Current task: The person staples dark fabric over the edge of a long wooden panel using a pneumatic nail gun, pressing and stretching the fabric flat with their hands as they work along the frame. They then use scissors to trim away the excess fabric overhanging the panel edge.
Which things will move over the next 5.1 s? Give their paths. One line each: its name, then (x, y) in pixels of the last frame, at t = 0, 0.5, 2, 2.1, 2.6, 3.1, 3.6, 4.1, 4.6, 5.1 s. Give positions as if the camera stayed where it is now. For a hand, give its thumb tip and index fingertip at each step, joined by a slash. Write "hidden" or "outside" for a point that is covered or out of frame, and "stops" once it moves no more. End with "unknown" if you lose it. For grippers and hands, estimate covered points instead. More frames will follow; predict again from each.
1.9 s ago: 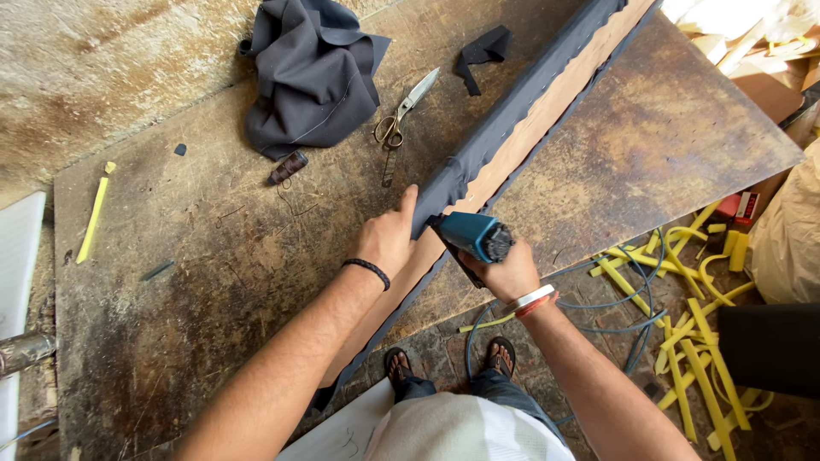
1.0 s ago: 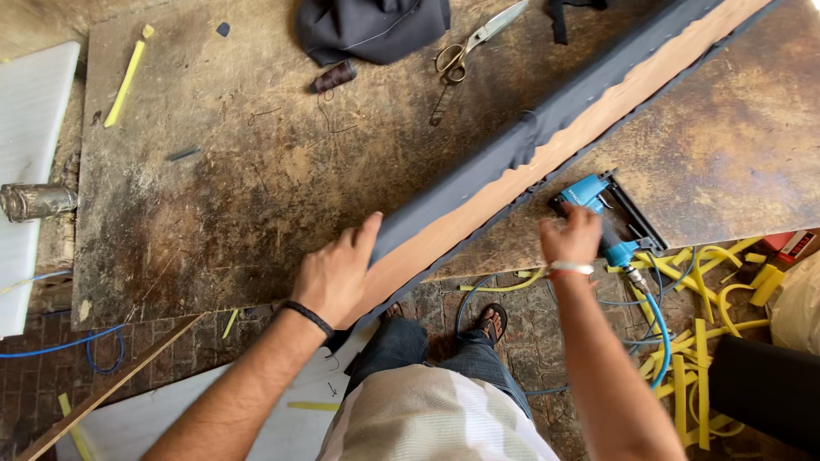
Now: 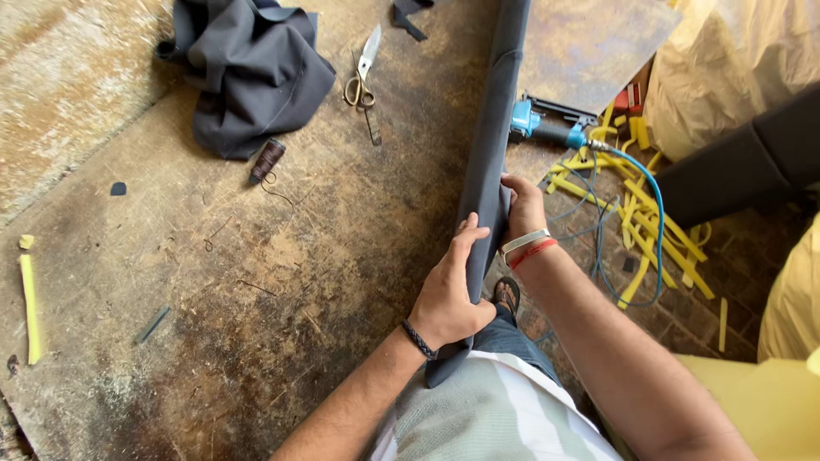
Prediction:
blue pneumatic staple gun: (548, 123) (548, 123) (518, 125) (515, 126) (483, 119) (472, 151) (468, 188) (458, 231) (471, 217) (519, 196)
long wooden panel with dark fabric: (487, 179) (484, 123) (462, 84) (462, 81) (454, 79) (453, 85) (455, 107) (450, 128) (449, 130) (481, 77)
left hand: (482, 294)/(483, 230) (476, 219)/(456, 163) (424, 182)/(409, 123) (424, 181)/(410, 119) (411, 182)/(393, 124) (403, 185)/(389, 130) (415, 171)/(405, 119) (415, 174)/(411, 116) (419, 171)/(415, 114) (446, 177)/(429, 115)
right hand: (507, 176)/(482, 186) (497, 133)/(480, 141) (514, 150)/(513, 111) (509, 147)/(513, 116) (471, 150)/(466, 142) (463, 180)/(461, 175) (461, 221)/(460, 213) (455, 258)/(462, 251) (462, 246)/(461, 238) (506, 226)/(512, 221)

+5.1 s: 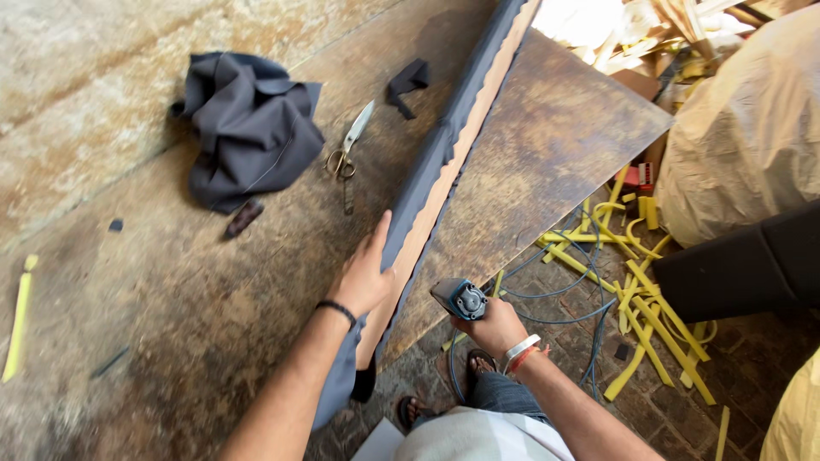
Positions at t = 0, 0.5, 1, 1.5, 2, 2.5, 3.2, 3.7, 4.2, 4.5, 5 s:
blue pneumatic staple gun: (460, 300) (508, 187) (552, 139) (568, 129) (568, 129) (568, 129) (568, 129) (560, 158) (576, 100) stops
long wooden panel with dark fabric: (436, 179) (444, 146) (476, 109) (468, 108) (466, 112) (447, 129) (468, 114) (493, 86) (516, 69) (517, 82) (529, 92)
left hand: (393, 269)/(383, 209) (401, 230)/(382, 186) (446, 178)/(433, 132) (449, 154)/(440, 118) (350, 260)/(333, 234) (377, 222)/(366, 191) (457, 144)/(445, 104) (477, 86)/(478, 58) (510, 98)/(498, 62) (531, 64)/(520, 48) (587, 11)/outside
right hand: (454, 321)/(465, 314) (513, 221)/(511, 194) (521, 151)/(527, 120) (482, 102)/(467, 80) (462, 112)/(460, 98) (417, 166)/(401, 144) (465, 142)/(476, 114) (540, 201)/(530, 172) (562, 51)/(551, 62) (573, 20)/(559, 30) (580, 44)/(565, 50)

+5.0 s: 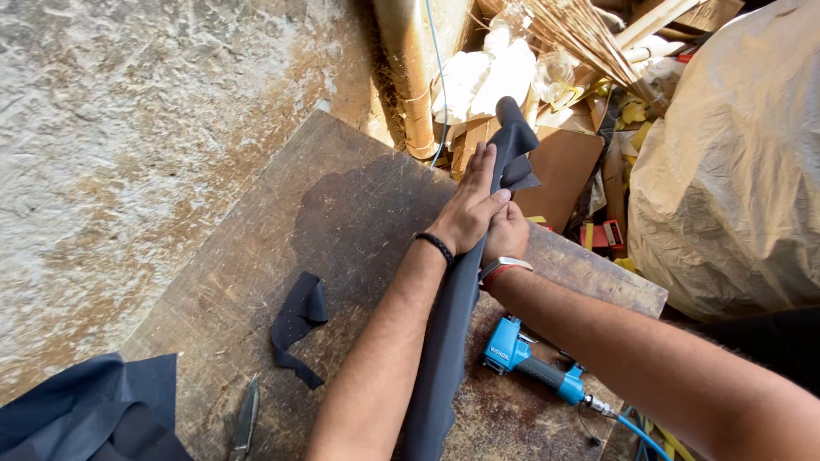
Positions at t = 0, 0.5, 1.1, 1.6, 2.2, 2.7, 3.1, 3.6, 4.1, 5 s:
blue pneumatic staple gun: (530, 359) (530, 359) (530, 359) (520, 298) (541, 214) (513, 253) (549, 307) (549, 307) (549, 307) (515, 288)
long wooden panel with dark fabric: (459, 288) (438, 297) (434, 307) (436, 294) (440, 287) (441, 296) (437, 294) (442, 310) (438, 300) (425, 317)
left hand: (503, 186)/(487, 140) (458, 231)/(442, 191) (443, 232)/(431, 165) (441, 232)/(432, 165) (437, 236)/(428, 169) (442, 238)/(430, 169) (459, 226)/(429, 173) (457, 248)/(443, 214) (463, 281)/(430, 232) (413, 299)/(400, 230)
right hand: (503, 196)/(486, 201) (477, 196)/(467, 209) (461, 299)/(473, 291) (513, 321)/(516, 299) (500, 231)/(507, 233) (494, 276)/(501, 262) (461, 297)/(455, 301) (480, 239)/(464, 246) (468, 233)/(461, 241) (502, 301)/(508, 272)

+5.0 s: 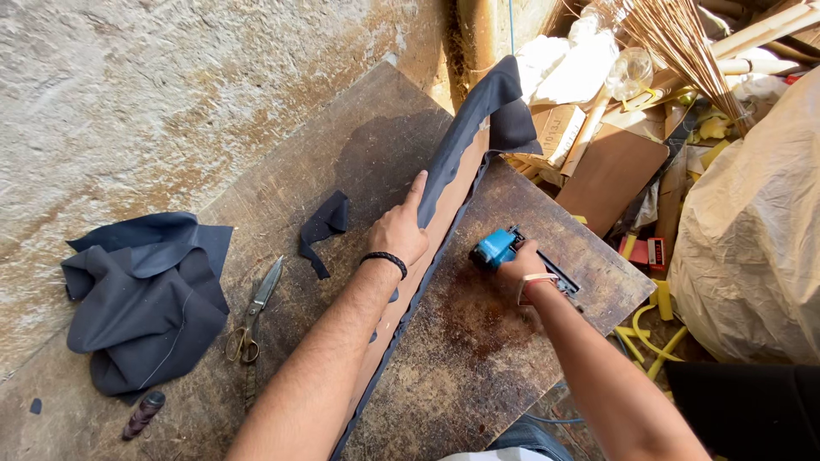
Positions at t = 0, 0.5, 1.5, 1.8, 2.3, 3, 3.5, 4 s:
blue pneumatic staple gun: (512, 254) (486, 192) (507, 269) (514, 286) (514, 286) (514, 286) (488, 266) (435, 265)
long wooden panel with dark fabric: (420, 250) (421, 245) (414, 260) (418, 256) (417, 270) (411, 263) (403, 271) (397, 277)
left hand: (414, 232)/(418, 170) (413, 231)/(413, 168) (420, 235)/(406, 176) (441, 218)/(421, 178) (402, 272)/(404, 233) (401, 278)/(389, 219) (381, 281)/(380, 218) (374, 280)/(373, 217)
right hand: (504, 269)/(519, 246) (476, 212)/(483, 192) (483, 284)/(498, 260) (424, 258)/(406, 272) (448, 244)/(437, 251) (430, 252)/(430, 262) (504, 285)/(512, 264) (439, 278)/(442, 257)

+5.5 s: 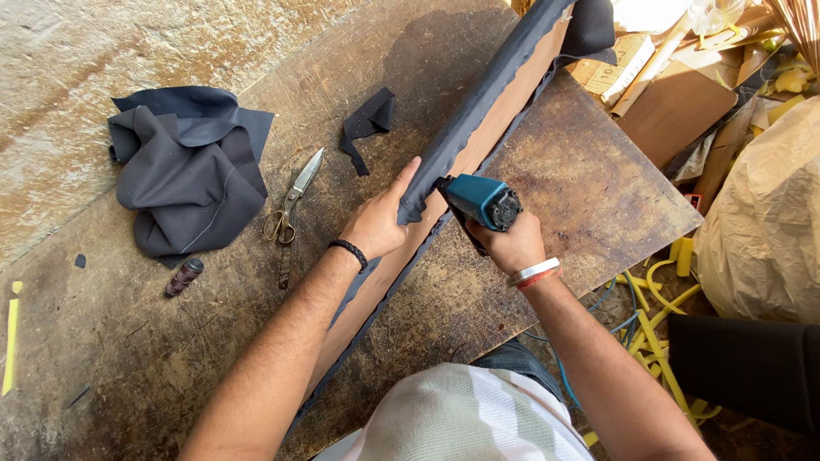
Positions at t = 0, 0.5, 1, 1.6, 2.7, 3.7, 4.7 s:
blue pneumatic staple gun: (478, 205) (468, 231) (426, 269) (436, 307) (284, 358) (282, 370) (282, 370)
long wooden panel with dark fabric: (433, 199) (371, 245) (352, 275) (361, 307) (231, 433) stops
brass-handled scissors: (292, 199) (292, 199) (292, 199) (292, 199) (292, 199) (286, 187) (205, 393)
left hand: (399, 228)/(412, 155) (322, 311)/(300, 279) (288, 300)/(260, 315) (352, 313)/(344, 290) outside outside/(250, 455) outside
right hand: (471, 228)/(479, 225) (469, 252)/(482, 252) (440, 289)/(457, 285) (450, 326)/(476, 329) (328, 355)/(300, 345) (284, 223)/(307, 202) (257, 405)/(251, 390)

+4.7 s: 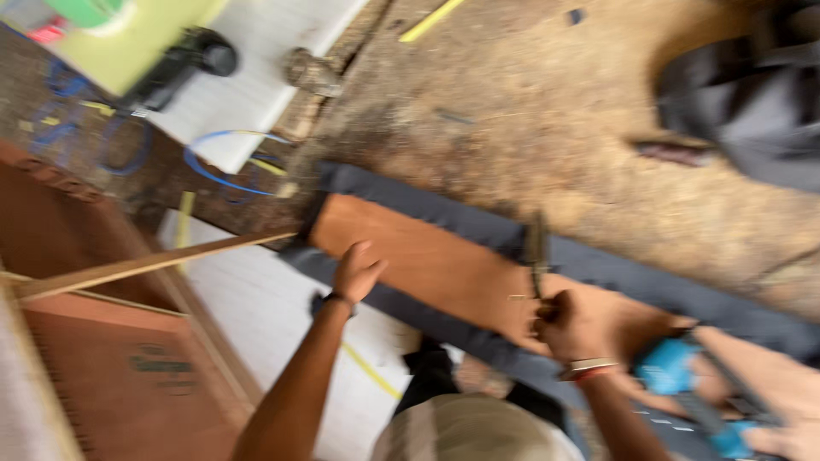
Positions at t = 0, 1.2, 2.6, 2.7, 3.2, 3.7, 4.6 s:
brass-handled scissors: (538, 271) (477, 356) (443, 328) (441, 329) (439, 313) (512, 305) (479, 273)
small dark fabric offcut: hidden hidden hidden hidden hidden (450, 244) (373, 223)
left hand: (386, 260)/(368, 239) (454, 260)/(454, 268) (447, 257)/(439, 254) (446, 257)/(439, 253) (443, 256)/(436, 252) (445, 234)/(453, 227) (384, 233)/(381, 225)
right hand: (537, 320)/(545, 304) (481, 392)/(477, 417) (438, 354)/(444, 383) (435, 351)/(442, 380) (432, 334)/(432, 359) (517, 350)/(547, 339) (489, 309)/(513, 306)

